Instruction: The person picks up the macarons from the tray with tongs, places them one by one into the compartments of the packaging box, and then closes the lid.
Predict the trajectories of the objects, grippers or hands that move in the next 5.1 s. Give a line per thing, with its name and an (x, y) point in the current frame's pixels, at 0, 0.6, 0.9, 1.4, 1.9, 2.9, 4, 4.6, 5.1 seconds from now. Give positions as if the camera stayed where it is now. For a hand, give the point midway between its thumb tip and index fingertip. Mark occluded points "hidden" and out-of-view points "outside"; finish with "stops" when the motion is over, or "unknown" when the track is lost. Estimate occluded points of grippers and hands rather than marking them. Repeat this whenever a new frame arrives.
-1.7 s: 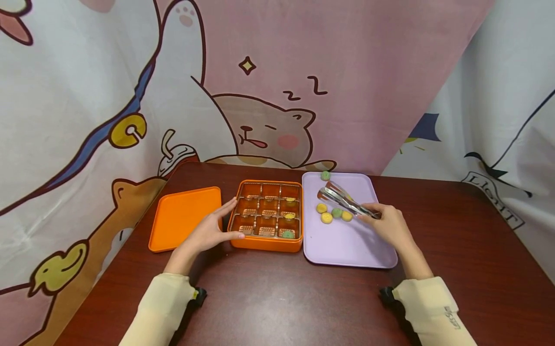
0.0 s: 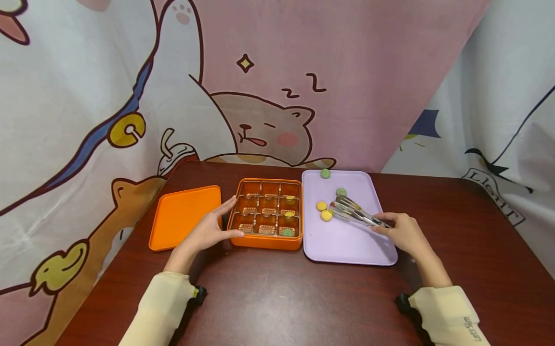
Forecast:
metal tongs: (356, 212) (357, 213) (357, 213) (357, 211) (358, 209) (361, 223) (353, 218) (344, 214) (334, 213)
right hand: (380, 225) (380, 225) (381, 225) (382, 224) (383, 223) (387, 235) (380, 230) (372, 225) (360, 223)

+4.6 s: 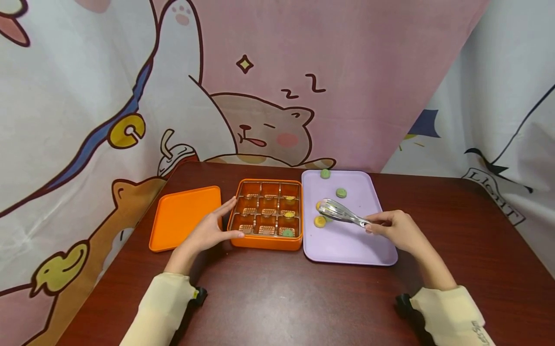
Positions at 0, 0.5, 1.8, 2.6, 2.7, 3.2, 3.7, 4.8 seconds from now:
metal tongs: (344, 214) (333, 213) (293, 218) (290, 217) (291, 217) (300, 213) (311, 209) (335, 211)
right hand: (372, 225) (360, 223) (320, 224) (316, 224) (317, 224) (324, 221) (335, 219) (357, 222)

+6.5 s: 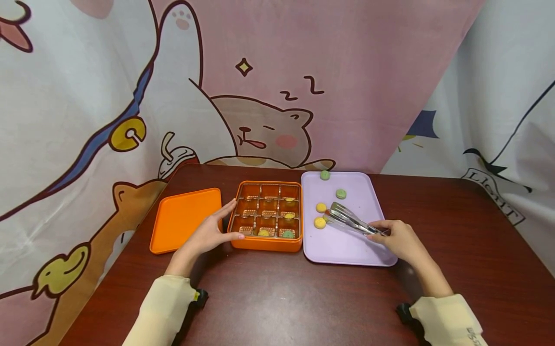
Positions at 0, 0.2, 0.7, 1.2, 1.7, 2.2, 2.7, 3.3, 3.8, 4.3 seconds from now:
metal tongs: (354, 220) (353, 221) (353, 223) (353, 222) (352, 221) (346, 219) (339, 216) (322, 211) (303, 207) (292, 207)
right hand: (375, 234) (375, 235) (375, 236) (377, 234) (375, 235) (371, 232) (364, 228) (347, 222) (328, 216) (317, 215)

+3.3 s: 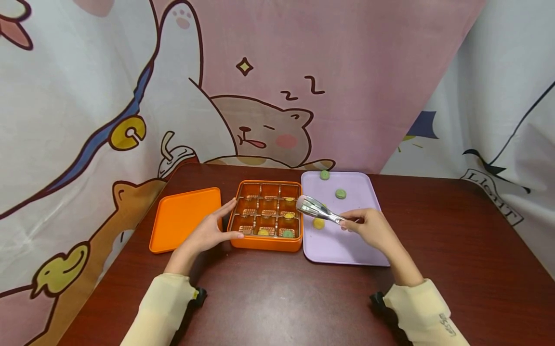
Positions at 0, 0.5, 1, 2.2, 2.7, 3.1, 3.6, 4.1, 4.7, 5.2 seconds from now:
metal tongs: (322, 210) (303, 206) (292, 206) (289, 206) (296, 205) (307, 206) (323, 207) (331, 210) (336, 215) (340, 221)
right hand: (347, 221) (328, 216) (317, 215) (311, 214) (319, 214) (330, 215) (344, 218) (352, 222) (358, 228) (361, 232)

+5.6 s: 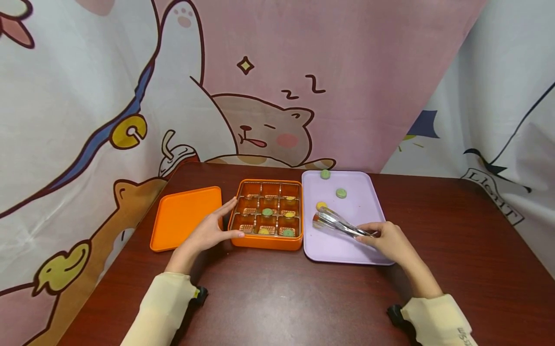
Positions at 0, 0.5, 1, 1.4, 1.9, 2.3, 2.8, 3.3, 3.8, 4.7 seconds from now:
metal tongs: (342, 224) (342, 225) (343, 223) (342, 217) (340, 213) (336, 209) (327, 202) (313, 197) (300, 192) (291, 191)
yellow macaron: (319, 223) hidden hidden hidden hidden (321, 203) (311, 198) hidden hidden (276, 187)
right hand: (363, 236) (365, 238) (366, 235) (365, 231) (364, 226) (362, 221) (352, 214) (338, 208) (322, 202) (312, 199)

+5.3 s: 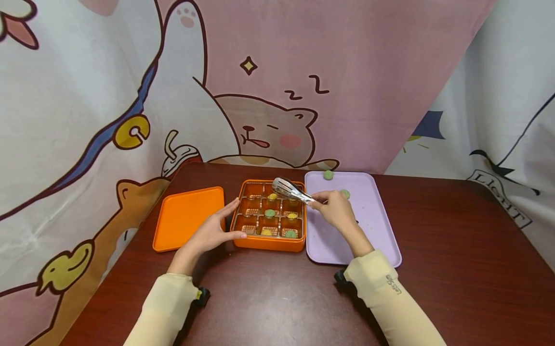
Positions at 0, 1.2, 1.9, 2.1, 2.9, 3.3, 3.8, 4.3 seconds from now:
metal tongs: (294, 191) (325, 197) (340, 205) (342, 207) (344, 211) (344, 212) (342, 209) (339, 204)
right hand: (316, 200) (348, 209) (361, 218) (362, 219) (364, 226) (365, 226) (365, 223) (363, 219)

